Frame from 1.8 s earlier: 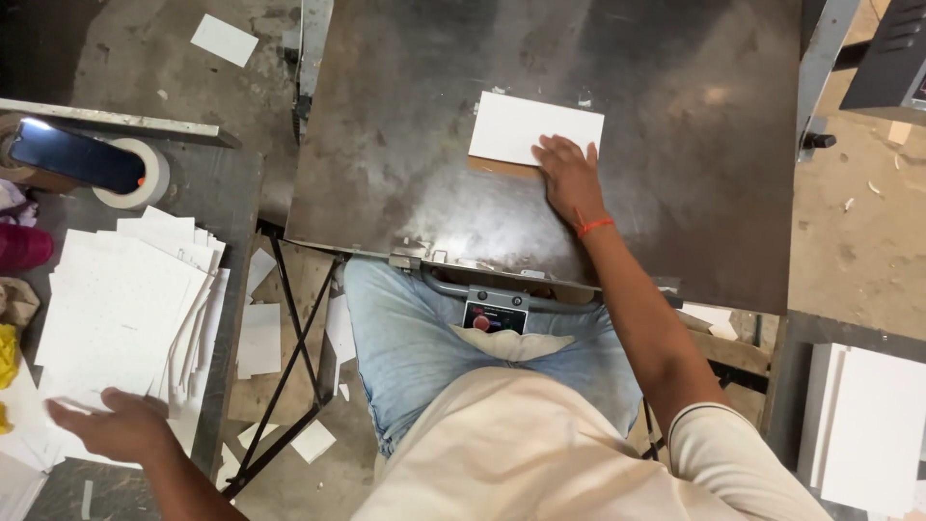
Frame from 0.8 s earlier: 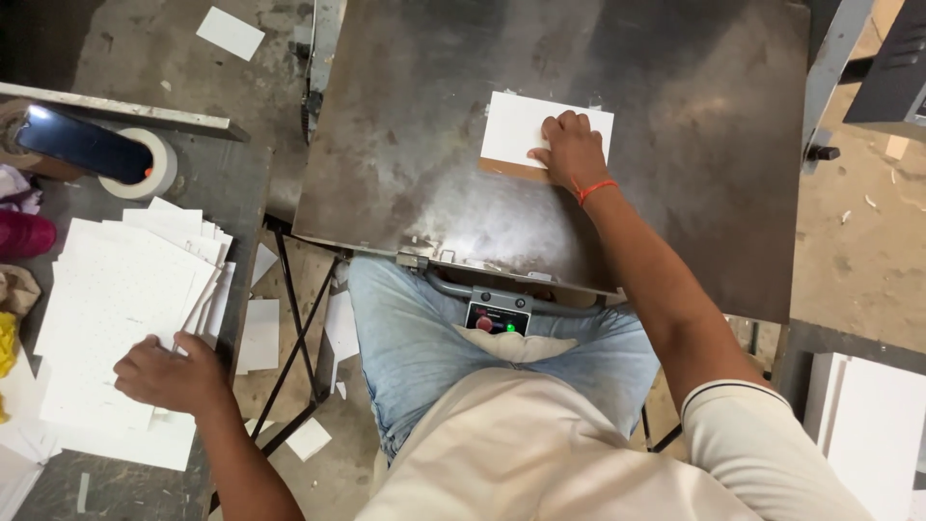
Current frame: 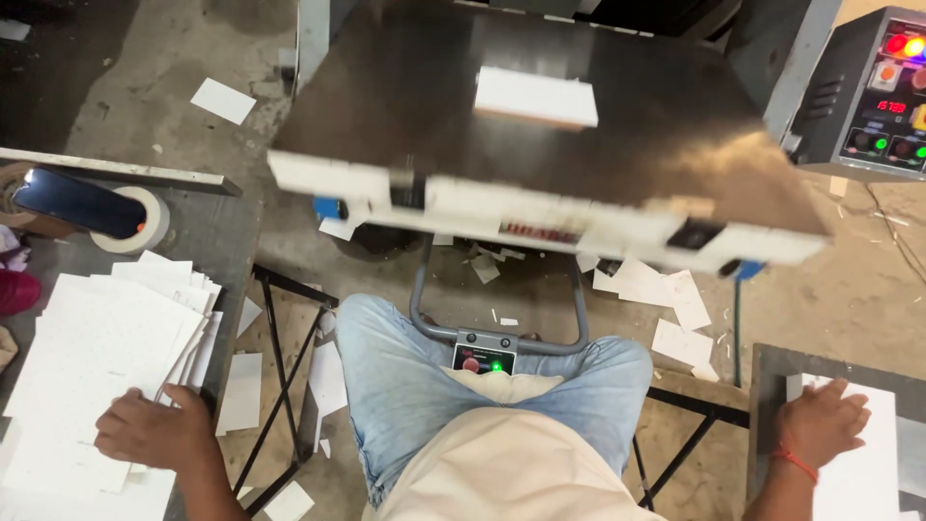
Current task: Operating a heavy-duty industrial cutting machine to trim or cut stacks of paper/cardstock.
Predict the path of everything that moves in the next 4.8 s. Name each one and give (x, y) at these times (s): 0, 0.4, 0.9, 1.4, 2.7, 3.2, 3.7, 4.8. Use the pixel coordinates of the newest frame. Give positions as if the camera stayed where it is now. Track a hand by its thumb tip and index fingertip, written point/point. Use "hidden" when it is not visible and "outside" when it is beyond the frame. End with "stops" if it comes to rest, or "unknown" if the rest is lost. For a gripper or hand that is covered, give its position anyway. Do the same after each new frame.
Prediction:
white card sheet: (854, 456) (854, 459) (883, 495) (870, 469) (530, 191) (516, 178) (515, 175) hidden
white card sheet: hidden hidden hidden hidden (848, 460) (848, 460) (848, 460) (849, 428)
left hand: (169, 405)/(145, 407) (169, 403)/(147, 405) (358, 319)/(363, 306) (495, 342)/(493, 346) (104, 395)/(86, 377) (162, 380)/(153, 384) (159, 382)/(150, 381) (178, 390)/(158, 389)
right hand: (811, 392)/(829, 397) (831, 405)/(855, 399) (835, 446)/(849, 455) (816, 487)/(833, 492) (538, 223)/(524, 206) (524, 211)/(513, 195) (502, 201)/(514, 186) (806, 382)/(827, 386)

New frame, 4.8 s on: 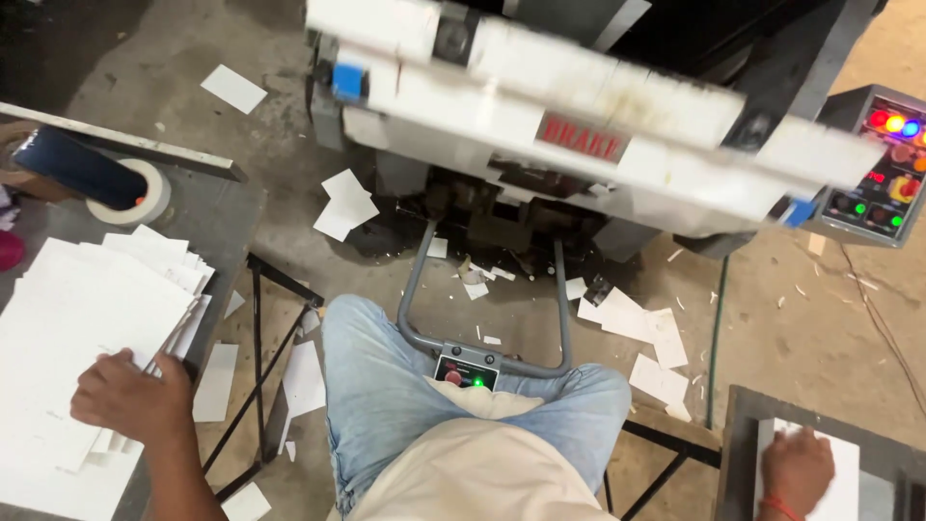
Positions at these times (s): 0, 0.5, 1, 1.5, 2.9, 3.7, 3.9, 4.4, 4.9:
white card sheet: (822, 478) (820, 486) (827, 512) (846, 501) (527, 198) (526, 199) (526, 196) (558, 105) (558, 105)
left hand: (156, 375)/(135, 372) (162, 361)/(137, 362) (460, 330)/(460, 328) (510, 208)/(507, 213) (119, 367)/(101, 364) (145, 353)/(133, 347) (149, 353)/(136, 346) (149, 359)/(138, 354) (330, 295)/(333, 289)
right hand: (783, 428)/(803, 435) (803, 467)/(812, 473) (794, 471)/(822, 492) outside (531, 228)/(520, 216) (509, 224)/(526, 216) (508, 218)/(525, 211) (780, 361)/(792, 348) (797, 453)/(824, 453)

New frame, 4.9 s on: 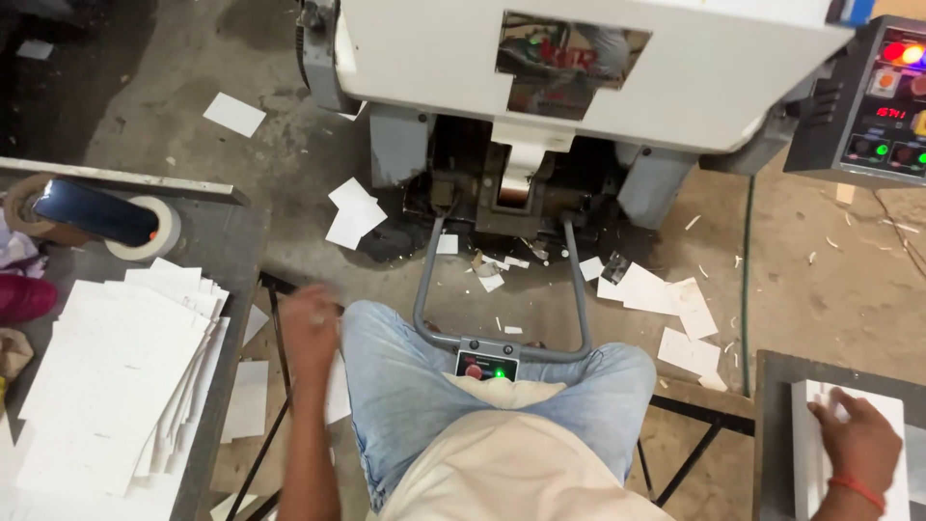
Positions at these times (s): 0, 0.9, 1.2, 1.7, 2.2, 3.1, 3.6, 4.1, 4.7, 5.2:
white card sheet: (528, 87) (528, 87) (528, 87) (519, 177) (101, 384) stops
white card sheet: (859, 452) (866, 472) (906, 442) (629, 187) (510, 185) (510, 182) (512, 188) (530, 118) hidden hidden
white card sheet: hidden hidden (840, 446) (840, 446) (840, 446) (840, 446) (840, 446) (840, 446) (840, 452) (868, 465)
left hand: (328, 306)/(330, 300) (458, 323)/(458, 324) (481, 170)/(486, 173) (476, 191)/(472, 195) (119, 417)/(90, 408) (177, 398)/(148, 391) (187, 400)/(152, 403) (178, 404)/(145, 406) (400, 306)/(403, 306) (415, 308)/(419, 309)
right hand: (815, 402)/(843, 399) (809, 499)/(811, 497) (899, 516)/(900, 495) (650, 241)/(647, 222) (529, 217)/(513, 201) (494, 201)/(513, 190) (524, 205)/(528, 198) (801, 421)/(836, 420) (818, 413)/(828, 424) (828, 471)/(857, 488)

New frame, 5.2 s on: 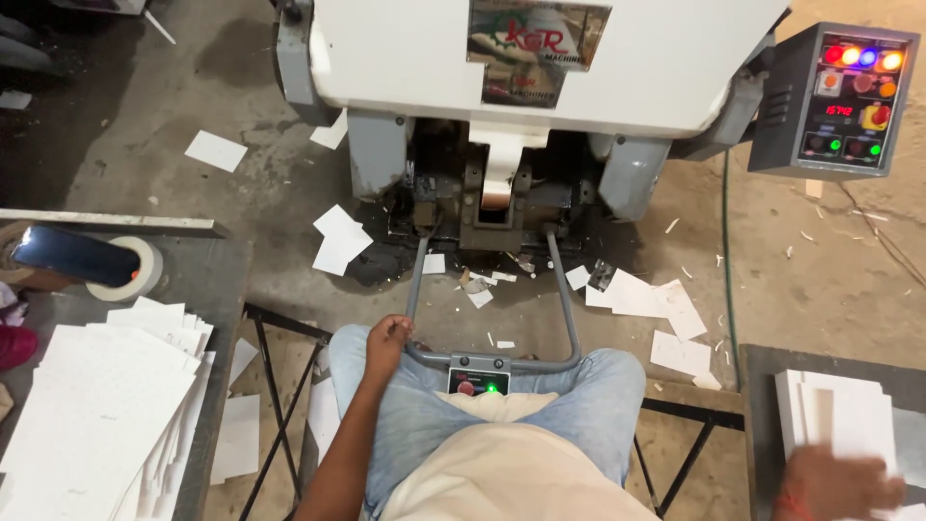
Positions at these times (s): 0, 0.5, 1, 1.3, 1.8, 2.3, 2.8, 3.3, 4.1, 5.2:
white card sheet: hidden hidden (505, 190) (427, 196) (94, 413) stops
white card sheet: (857, 441) (743, 323) (615, 189) (537, 191) (485, 188) (489, 191) (491, 187) (90, 408) stops
left hand: (406, 322)/(412, 322) (432, 178)/(436, 184) (459, 185)/(454, 193) (376, 235)/(372, 228) (108, 474)/(85, 472) (159, 408)/(156, 398) (171, 405)/(163, 402) (184, 398)/(158, 409) (308, 348)/(303, 340) (443, 181)/(449, 186)

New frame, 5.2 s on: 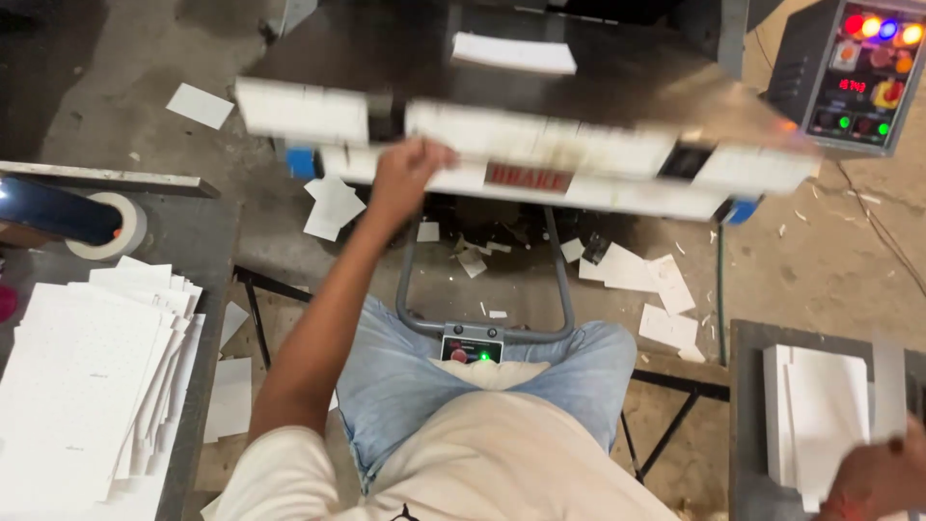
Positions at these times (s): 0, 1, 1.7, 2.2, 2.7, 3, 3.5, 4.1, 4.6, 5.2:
white card sheet: hidden (492, 176) (483, 164) (488, 173) (517, 57) (517, 57) (517, 57) (517, 57) (517, 57) (501, 168)
white card sheet: (828, 420) (828, 420) (828, 420) (828, 420) (828, 420) (828, 420) (820, 415) (826, 433) (853, 445) (807, 285)
left hand: (443, 159)/(448, 164) (93, 399)/(75, 390) (142, 392)/(122, 391) (160, 387)/(131, 391) (156, 403)/(131, 408) (150, 406)/(130, 411) (147, 397)/(126, 405) (427, 296)/(425, 292) (482, 48)/(477, 52) (453, 159)/(446, 157)

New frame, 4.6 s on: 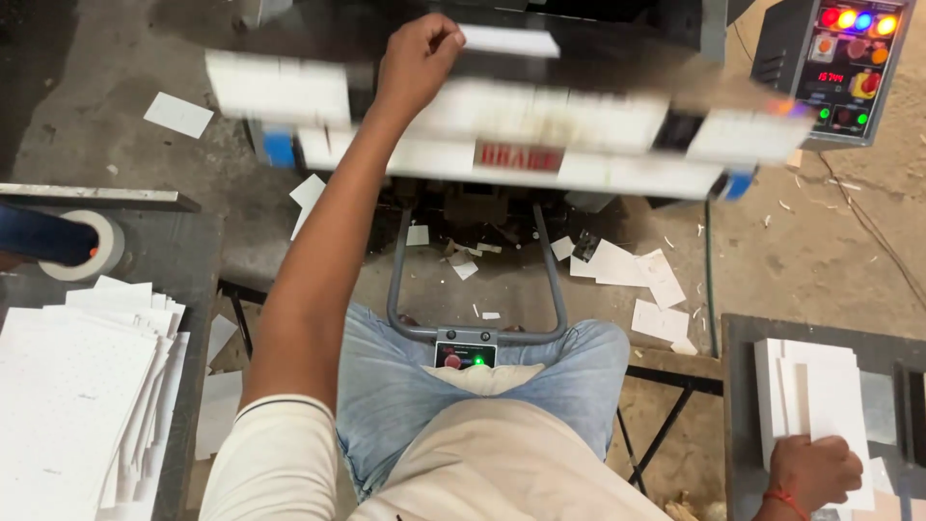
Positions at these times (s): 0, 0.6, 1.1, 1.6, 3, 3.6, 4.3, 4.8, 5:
white card sheet: (506, 41) (485, 163) (240, 139) (52, 404) stops
white card sheet: (836, 427) (789, 272) (515, 190) (476, 158) (485, 68) hidden hidden (488, 116) (488, 162)
white card sheet: hidden (813, 404) (813, 404) (813, 404) (813, 404) (805, 386) (828, 431) (827, 421) (838, 409)
left hand: (459, 43)/(454, 47) (436, 156)/(429, 154) (176, 198)/(149, 179) (70, 442)/(58, 447) (133, 391)/(111, 383) (163, 359)/(142, 359) (444, 268)/(444, 265) (435, 81)/(429, 86) (440, 129)/(430, 137)
right hand: (806, 446)/(819, 453) (788, 313)/(772, 313) (524, 221)/(512, 203) (480, 188)/(470, 170) (784, 367)/(792, 363) (798, 380)/(809, 374) (791, 439)/(810, 447) (791, 437)/(809, 440) (818, 423)/(815, 409)

